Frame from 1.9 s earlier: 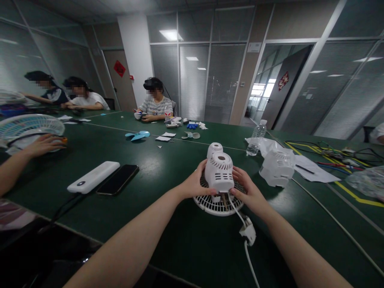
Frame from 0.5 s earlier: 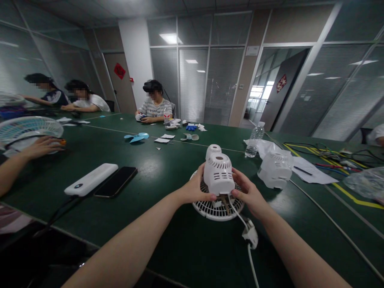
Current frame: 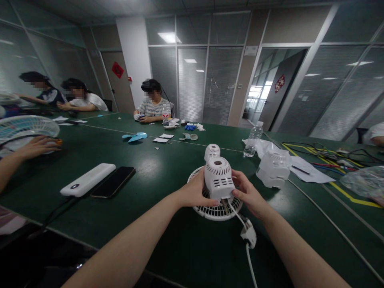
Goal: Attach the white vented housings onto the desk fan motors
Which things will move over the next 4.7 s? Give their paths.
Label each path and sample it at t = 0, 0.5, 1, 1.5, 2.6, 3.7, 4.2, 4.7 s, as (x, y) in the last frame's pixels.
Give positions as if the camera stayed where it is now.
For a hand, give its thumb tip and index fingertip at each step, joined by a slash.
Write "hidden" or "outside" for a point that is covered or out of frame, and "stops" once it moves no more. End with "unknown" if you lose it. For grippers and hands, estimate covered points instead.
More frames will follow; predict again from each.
white desk fan grille with motor: (216, 199) (216, 199) (216, 199) (216, 199) (217, 199) (216, 193) (216, 190) (214, 192)
left hand: (217, 206)/(214, 165) (216, 203)/(213, 163) (215, 206)/(210, 162) (215, 204)/(211, 162) (215, 197)/(211, 161) (209, 196)/(208, 166) (195, 167)/(197, 161) (201, 177)/(202, 177)
right hand: (232, 189)/(229, 170) (232, 191)/(228, 167) (230, 195)/(228, 169) (229, 196)/(228, 169) (229, 191)/(228, 168) (225, 192)/(227, 169) (243, 177)/(239, 175) (219, 194)/(232, 173)

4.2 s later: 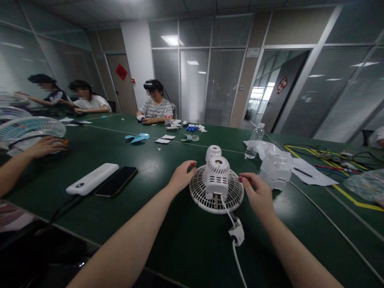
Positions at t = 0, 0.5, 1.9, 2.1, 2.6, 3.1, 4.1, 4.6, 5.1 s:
white desk fan grille with motor: (217, 191) (214, 193) (214, 191) (214, 191) (266, 223) (326, 242) (321, 237) (321, 237) (312, 235)
white vented motor housing: (217, 176) (220, 176) (222, 173) (222, 174) (283, 209) (347, 221) (283, 149) (281, 157) (281, 157)
left hand: (196, 167)/(198, 162) (202, 177)/(203, 177) (206, 181)/(206, 169) (203, 176)/(203, 169) (197, 178)/(197, 173) stops
right hand: (243, 178)/(240, 176) (219, 195)/(232, 174) (226, 190)/(234, 176) (223, 191)/(233, 179) (283, 231)/(306, 214) (354, 243)/outside (277, 156)/(299, 151) (320, 161)/(320, 161) (343, 251)/(333, 221)

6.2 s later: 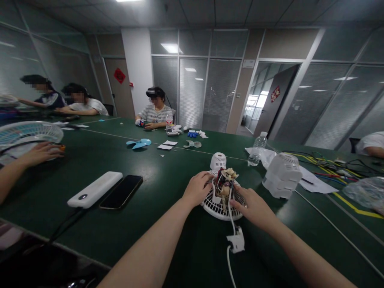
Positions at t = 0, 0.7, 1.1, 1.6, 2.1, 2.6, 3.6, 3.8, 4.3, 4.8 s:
white desk fan grille with motor: (223, 195) (221, 196) (221, 195) (223, 197) (229, 198) (232, 204) stops
white vented motor housing: (218, 162) (218, 161) (230, 156) (251, 176) (240, 177) (227, 182) stops
left hand: (211, 182)/(215, 177) (206, 180)/(210, 176) (206, 181)/(211, 176) (212, 194)/(216, 175) (220, 194)/(215, 168) (225, 193)/(219, 169) (230, 204)/(222, 174) (229, 204)/(221, 174) (228, 208)/(218, 174) (229, 203)/(218, 172)
right hand: (233, 197)/(233, 185) (214, 164)/(224, 159) (230, 158)/(238, 156) (260, 181)/(254, 180) (248, 188)/(261, 171) (240, 195)/(244, 174) (243, 195)/(241, 177) (241, 198)/(241, 177) stops

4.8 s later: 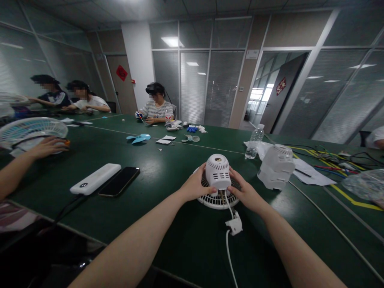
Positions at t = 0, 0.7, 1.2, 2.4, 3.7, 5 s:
white desk fan grille with motor: (218, 192) (218, 193) (218, 192) (219, 191) (215, 189) (211, 199)
left hand: (216, 190)/(208, 162) (216, 192)/(210, 166) (217, 188)/(210, 164) (212, 191)/(210, 165) (204, 175)/(206, 170) (210, 194)/(214, 169)
right hand: (229, 186)/(229, 166) (228, 186)/(229, 165) (228, 185)/(229, 164) (230, 191)/(231, 168) (222, 185)/(235, 166) (226, 194)/(233, 166)

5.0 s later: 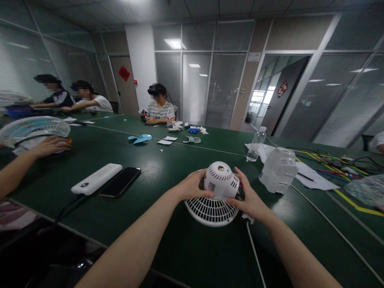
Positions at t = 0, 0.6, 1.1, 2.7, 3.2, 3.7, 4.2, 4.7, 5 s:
white desk fan grille with motor: (212, 202) (212, 194) (296, 237) (328, 245) (329, 245) (315, 234) stops
white vented motor housing: (221, 181) (222, 179) (326, 230) (372, 238) (363, 227) (314, 140) (286, 153) (255, 148) (218, 143)
stack of white vented housings: (278, 174) (278, 174) (278, 174) (278, 174) (278, 174) (278, 174) (278, 174) (247, 167) (213, 161)
left hand: (212, 197)/(216, 172) (187, 162)/(187, 160) (188, 166)/(186, 161) unknown
right hand: (228, 197)/(235, 168) (229, 199)/(233, 174) (321, 253)/(345, 232) (364, 252)/outside (354, 241)/outside (311, 153)/(341, 145) (283, 161)/(296, 156) (246, 163)/(268, 149) (210, 160)/(229, 145)

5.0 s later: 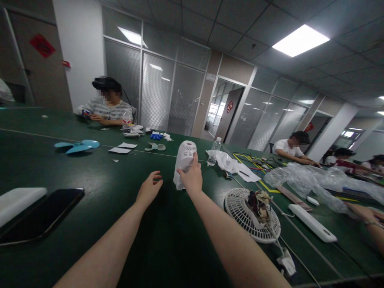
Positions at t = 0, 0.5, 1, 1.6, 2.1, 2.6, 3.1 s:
white desk fan grille with motor: (253, 214) (253, 214) (244, 211) (186, 215) (175, 207) (176, 200) (178, 200)
stack of white vented housings: (183, 170) (176, 163) stops
left hand: (162, 179)/(160, 171) (165, 184)/(166, 176) (165, 184)/(166, 177) (165, 183)/(167, 179) (163, 178)/(166, 176) (166, 181)/(168, 178) (167, 182)/(169, 178)
right hand: (180, 169)/(196, 154) (255, 193)/(262, 183) (253, 214)/(255, 204) (198, 230)/(198, 205) (181, 218)/(185, 198) (182, 211)/(184, 193) (187, 212)/(188, 195)

